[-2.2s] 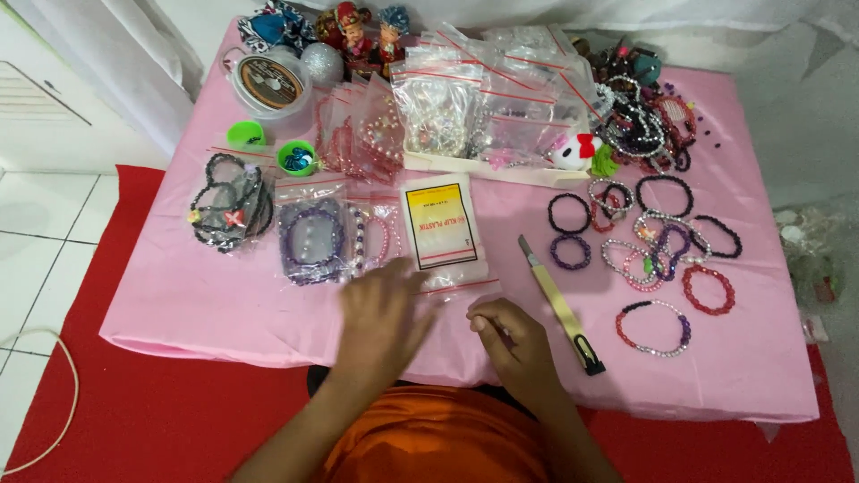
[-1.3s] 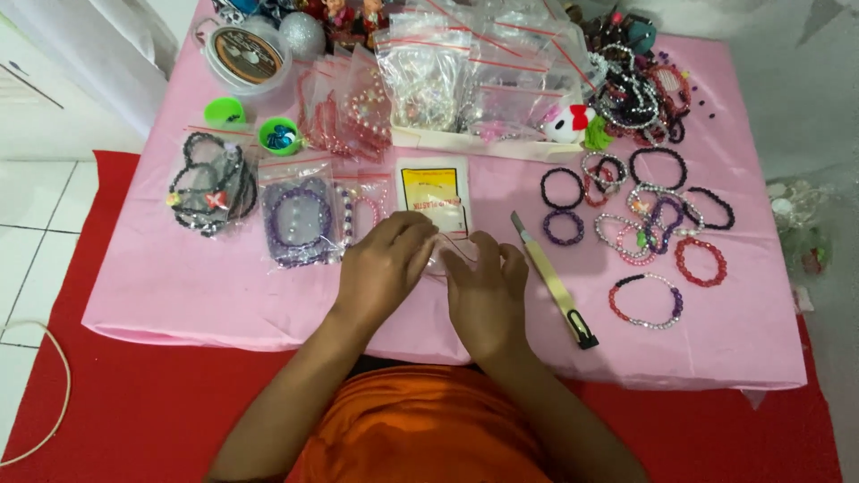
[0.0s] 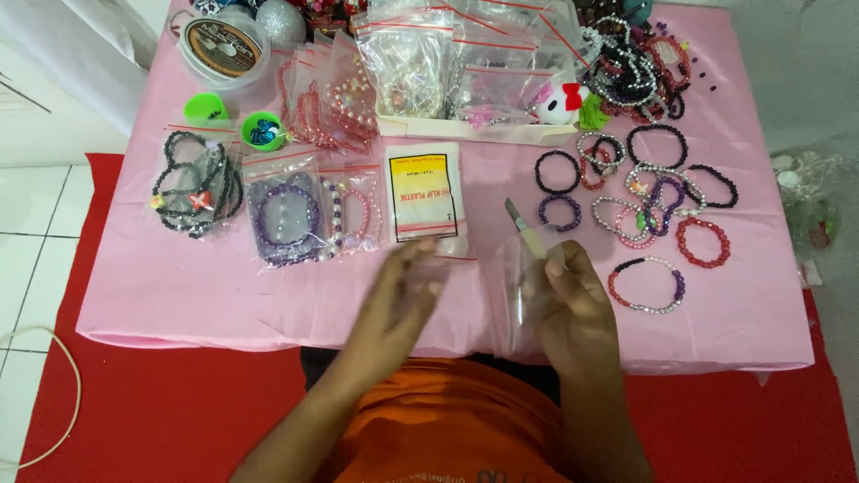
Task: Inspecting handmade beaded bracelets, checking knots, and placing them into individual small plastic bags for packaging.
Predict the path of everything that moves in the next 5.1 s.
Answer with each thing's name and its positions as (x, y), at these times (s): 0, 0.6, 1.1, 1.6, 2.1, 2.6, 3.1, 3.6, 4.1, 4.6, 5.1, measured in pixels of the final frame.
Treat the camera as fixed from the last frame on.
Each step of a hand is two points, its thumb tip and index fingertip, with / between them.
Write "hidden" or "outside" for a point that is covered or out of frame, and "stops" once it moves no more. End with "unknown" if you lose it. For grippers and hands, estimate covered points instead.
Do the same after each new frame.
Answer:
small clear zip bag: (517, 295) (432, 276) (433, 357) (436, 363) (453, 331) (473, 306) (463, 316) (469, 317) (431, 258) (438, 257) (438, 257)
large purple bead bracelet: (663, 205) (663, 205) (663, 205) (663, 205) (663, 205) (663, 205) (663, 205) (663, 205) (663, 205) (687, 206) hidden
silver bracelet with colorful charms: (664, 190) (664, 190) (664, 190) (664, 190) (664, 190) (664, 190) (664, 190) (664, 190) (664, 190) (651, 210) (649, 236)
left hand: (436, 293)/(434, 245) (424, 261)/(435, 262) (441, 344)/(420, 353) (456, 367)/(429, 365) (445, 320)/(418, 336) (485, 355)/(472, 340) (434, 292)/(443, 295) (433, 302)/(437, 313) (386, 265)/(386, 249) (384, 250)/(353, 228) (379, 249)/(355, 226)
right hand: (552, 265)/(554, 266) (579, 279)/(592, 274) (421, 390)/(449, 363) (444, 368)/(444, 409) (477, 340)/(472, 328) (487, 313)/(474, 287) (509, 316)/(484, 296) (488, 353)/(493, 282) (570, 310)/(543, 315) (624, 252)/(630, 212) (641, 189)/(633, 165)

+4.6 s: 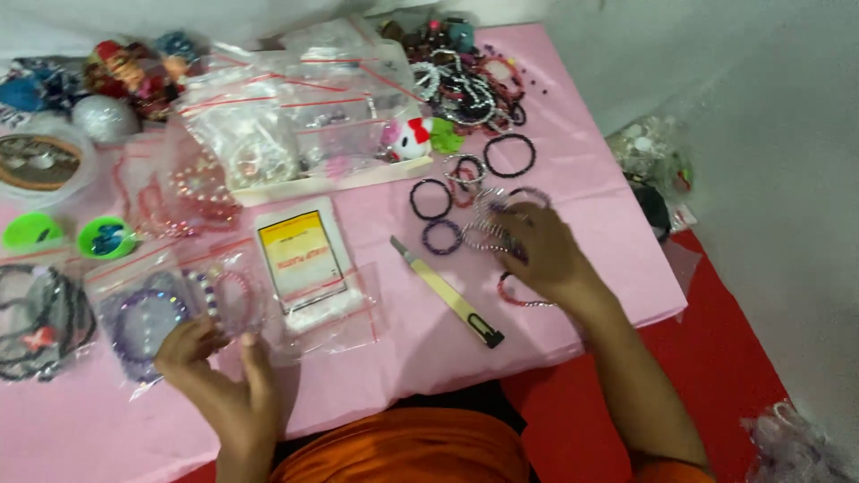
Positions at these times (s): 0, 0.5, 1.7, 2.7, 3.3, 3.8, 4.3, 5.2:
silver bead bracelet: (464, 170) (464, 170) (506, 213) (407, 310) (360, 361) stops
large black bead bracelet: (509, 156) (509, 156) (509, 156) (488, 191) (472, 198) stops
silver bracelet with colorful charms: (499, 212) (507, 234) stops
left hand: (247, 337)/(205, 325) (239, 338)/(207, 323) (269, 346)/(254, 336) (371, 326)/(408, 310) (296, 387)/(320, 377) (298, 394)/(330, 376) (295, 407)/(309, 380) (313, 388)/(324, 365)
right hand: (497, 253)/(490, 215) (491, 193)/(478, 173) (546, 171)/(518, 188) (480, 241)/(476, 221) (406, 342)/(392, 345) (412, 333)/(401, 347) (410, 348)/(395, 352) (409, 351)/(395, 358)

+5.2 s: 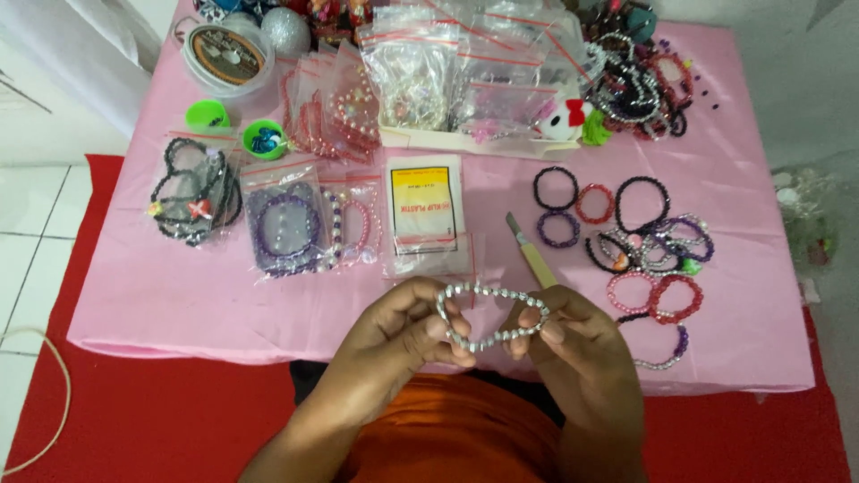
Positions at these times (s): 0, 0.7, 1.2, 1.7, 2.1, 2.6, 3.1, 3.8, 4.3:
silver bead bracelet: (491, 317) (580, 270) (591, 246) (493, 289) (495, 247) (501, 255) (534, 258) (497, 283) (491, 260)
small clear zip bag: (432, 263) (463, 273) (505, 299) (470, 292) (473, 281) (486, 290) (469, 287) (460, 297) (456, 306)
left hand: (443, 325)/(452, 308) (469, 301)/(482, 234) (507, 293)/(522, 292) (508, 304)/(481, 291) (483, 292)/(505, 273) (477, 277)/(507, 288) (477, 298)/(462, 278) (490, 313)/(482, 276) (465, 281)/(473, 269)
right hand: (545, 325)/(524, 327) (590, 285)/(584, 269) (624, 270)/(617, 249) (542, 278)/(498, 259) (549, 240)/(530, 220) (525, 251)/(506, 243) (572, 251)/(534, 238) (517, 282)/(499, 265) (534, 259)/(523, 218)

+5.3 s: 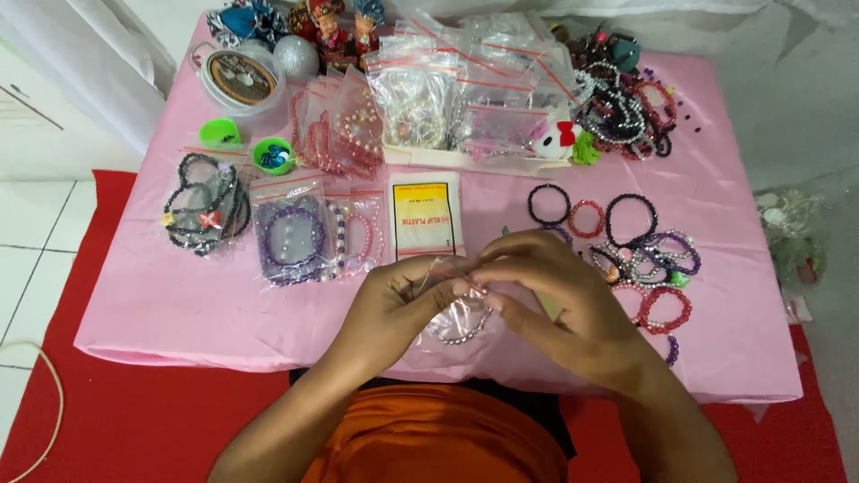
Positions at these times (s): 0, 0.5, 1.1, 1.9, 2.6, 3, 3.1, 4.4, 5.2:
silver bead bracelet: (459, 317) (475, 274) (479, 272) (452, 306) (461, 346) hidden hidden (447, 356) (439, 352)
small clear zip bag: (454, 311) (472, 263) (505, 258) (467, 292) (461, 345) (453, 345) (450, 347) stops
left hand: (465, 287)/(482, 275) (441, 274)/(444, 269) (425, 283)/(436, 247) (429, 331)/(418, 282) (436, 341)/(435, 341) (448, 351)/(442, 343) (444, 351)/(440, 347) (433, 343)/(428, 343) (408, 330)/(405, 329)
right hand: (490, 300)/(472, 274) (525, 260)/(528, 253) (550, 292)/(563, 288) (519, 314)/(523, 293) (488, 347)/(481, 337) (460, 351)/(459, 346) (457, 351)/(455, 344) (467, 351)/(470, 358) (500, 362)/(507, 378)

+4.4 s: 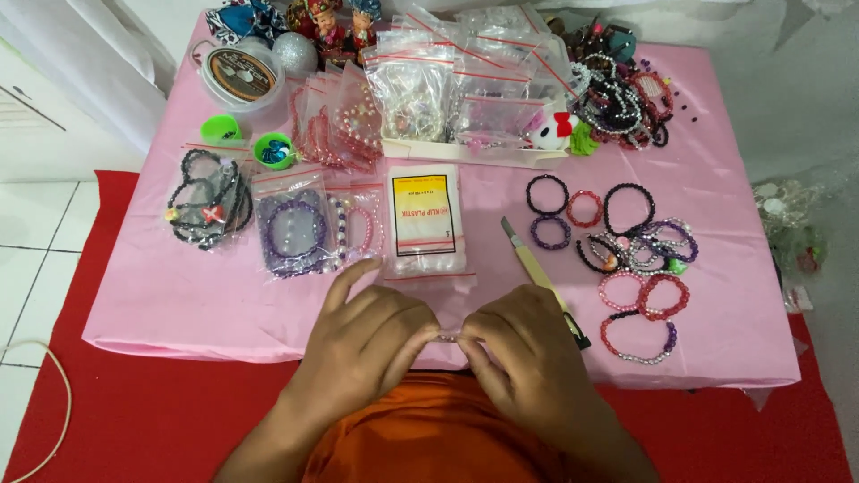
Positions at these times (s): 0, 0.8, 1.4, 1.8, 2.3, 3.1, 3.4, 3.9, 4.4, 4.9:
silver bead bracelet: (447, 338) (438, 335) (471, 349) (472, 359) (463, 367) (444, 314) (455, 316) (463, 297) (536, 276) (538, 110)
small clear zip bag: (447, 337) (448, 334) (474, 346) (473, 357) (456, 358) (458, 280) (459, 284) (473, 267) (548, 265) (573, 86)
left hand: (433, 325)/(428, 325) (408, 313)/(406, 313) (456, 340)/(454, 334) (460, 348)/(455, 342) (460, 354)/(454, 340) (437, 292)/(435, 255) (435, 290)/(433, 274) (441, 299)/(437, 272) (460, 276)/(460, 235) (446, 132)/(486, 114)
right hand: (466, 333)/(469, 340) (499, 344)/(506, 359) (502, 337)/(494, 341) (491, 354)/(490, 360) (486, 349)/(483, 356) (451, 326)/(446, 320) (481, 288)/(477, 295) (493, 279)/(487, 282) (560, 283)/(557, 285) (570, 104)/(574, 125)

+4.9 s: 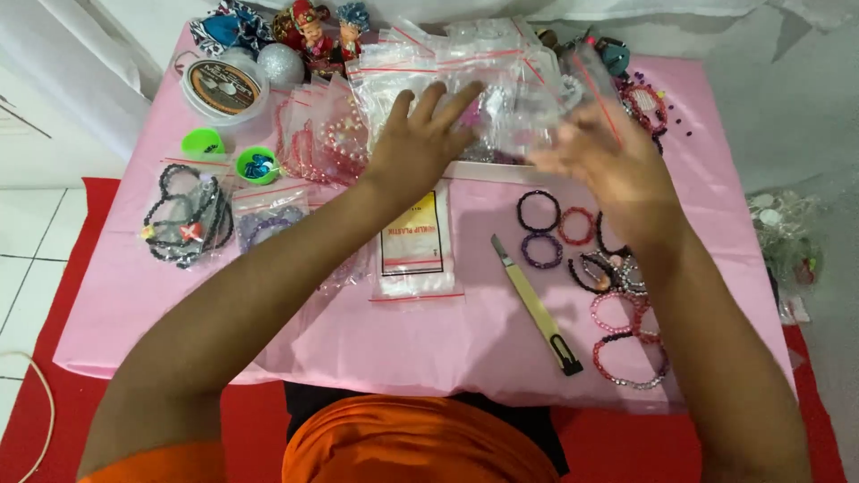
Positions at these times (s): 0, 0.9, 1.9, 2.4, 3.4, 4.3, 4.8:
silver bead bracelet: (521, 131) (468, 140) (473, 142) (477, 140) hidden hidden hidden
small clear zip bag: (557, 107) (482, 107) (483, 121) stops
left hand: (432, 146)/(473, 128) (464, 161)/(455, 122) (457, 132)/(438, 115) (482, 123)/(439, 39) (407, 245)/(416, 214) (389, 260)/(392, 262) (399, 256)/(402, 256)
right hand: (555, 125)/(560, 146) (483, 132)/(499, 133) (497, 135)/(501, 134) (492, 128)/(552, 65) (485, 241)/(483, 226) (421, 309)/(415, 289) (427, 311)/(422, 288)

